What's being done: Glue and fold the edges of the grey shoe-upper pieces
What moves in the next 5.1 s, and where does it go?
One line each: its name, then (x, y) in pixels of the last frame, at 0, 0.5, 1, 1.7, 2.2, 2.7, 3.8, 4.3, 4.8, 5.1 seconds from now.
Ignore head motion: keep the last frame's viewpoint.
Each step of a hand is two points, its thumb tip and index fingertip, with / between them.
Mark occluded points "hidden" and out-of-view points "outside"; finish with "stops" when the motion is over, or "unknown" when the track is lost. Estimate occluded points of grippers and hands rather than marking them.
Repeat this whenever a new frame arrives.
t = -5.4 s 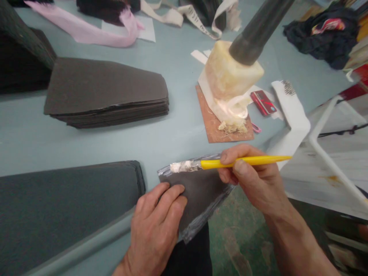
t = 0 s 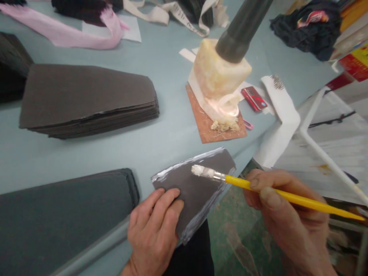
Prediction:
yellow-handled glue brush: (265, 190) (210, 189) (194, 203) (216, 192) (258, 191) (278, 255) (267, 247) (280, 222) (265, 259) (279, 210)
grey shoe-upper piece: (194, 188) (191, 187) (188, 180) (191, 188) (191, 185) (193, 181) (192, 182) (190, 180) stops
left hand: (161, 208)/(181, 202) (164, 209)/(182, 203) (169, 208)/(182, 203) (164, 209)/(182, 204) (165, 206)/(182, 201) (164, 204)/(181, 200) stops
right hand: (259, 187)/(251, 196) (198, 185)/(197, 198) (181, 200)/(180, 214) (205, 188)/(201, 200) (256, 185)/(243, 192) (278, 260)/(270, 265) (257, 248)/(258, 260) (269, 216)/(265, 224) (255, 256)/(255, 272) (271, 205)/(265, 211)

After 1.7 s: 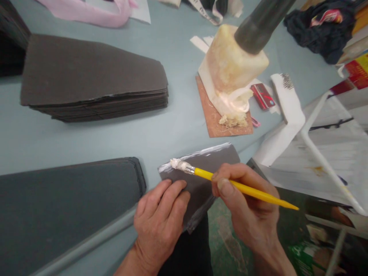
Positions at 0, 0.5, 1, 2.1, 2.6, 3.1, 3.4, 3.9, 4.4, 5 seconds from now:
yellow-handled glue brush: (230, 184) (276, 184) (286, 246) (273, 239) (284, 216) (270, 250) (284, 205) (285, 273) (301, 208) (234, 193)
grey shoe-upper piece: (198, 180) (198, 177) (199, 174) (198, 175) (196, 173) (196, 174) (196, 173) (196, 174) (198, 177) (199, 183)
right hand: (218, 180)/(214, 191) (276, 178)/(259, 185) (286, 251)/(277, 255) (263, 239)/(263, 250) (274, 210)/(270, 217) (261, 246)/(260, 261) (277, 200)/(269, 206) (267, 261)/outside (303, 201)/(289, 206) (226, 183)/(220, 193)

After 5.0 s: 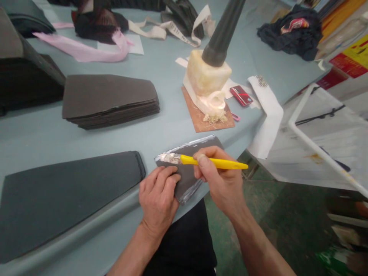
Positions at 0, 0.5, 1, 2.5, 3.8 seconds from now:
yellow-handled glue brush: (202, 162) (200, 156) (236, 146) (262, 150) (251, 175)
right hand: (195, 154)/(194, 164) (193, 149)/(192, 158) (233, 137)/(230, 143) (263, 142)/(256, 147) (256, 170)/(248, 176)

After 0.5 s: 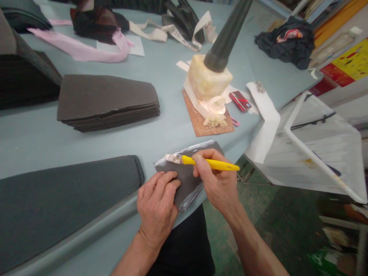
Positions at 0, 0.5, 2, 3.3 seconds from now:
yellow-handled glue brush: (202, 163) (237, 151) (264, 157) (251, 181)
left hand: (166, 190)/(179, 184) (163, 188)/(178, 182) (165, 188)/(178, 181) (171, 184)/(177, 181)
right hand: (195, 155)/(194, 164) (235, 143)/(231, 149) (264, 149)/(258, 154) (256, 176)/(248, 181)

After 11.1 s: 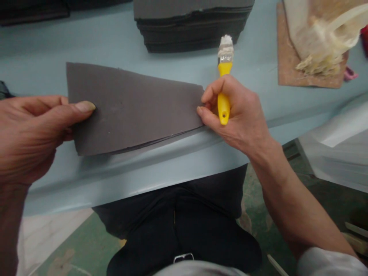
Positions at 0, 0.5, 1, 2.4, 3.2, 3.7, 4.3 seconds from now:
grey shoe-upper piece: (137, 109) (135, 110) (140, 110) (148, 113) (148, 113) (146, 116) (142, 118)
right hand: (195, 113)/(205, 106) (195, 112)/(202, 104) (197, 113)/(202, 104) (200, 112)/(207, 107) (199, 112)/(207, 107) (199, 113)/(205, 109) (197, 111)/(201, 112)

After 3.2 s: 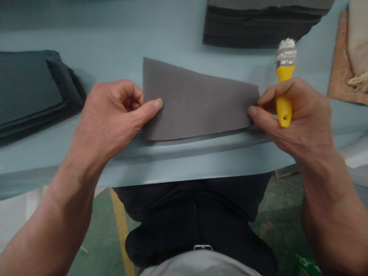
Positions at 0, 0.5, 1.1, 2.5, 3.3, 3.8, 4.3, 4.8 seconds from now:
yellow-handled glue brush: (285, 83) (284, 83) (282, 85) (320, 68) (236, 82) (237, 83) (229, 96) (222, 95)
grey shoe-upper piece: (197, 103) (195, 106) (192, 108) (198, 104) (194, 110) (197, 109) (197, 114) (191, 111)
left hand: (157, 104)/(141, 116) (158, 105)/(142, 118) (158, 100)/(142, 113) (163, 106)/(179, 99) (181, 106)/(187, 92) (187, 117)/(196, 86) (191, 123)/(194, 91) (192, 118)/(190, 88)
right hand: (246, 111)/(257, 106) (247, 112)/(256, 108) (247, 109)/(252, 110) (250, 98)/(255, 99) (209, 108)/(207, 110) (209, 108)/(206, 110) (209, 109)/(204, 115) (202, 111)/(200, 114)

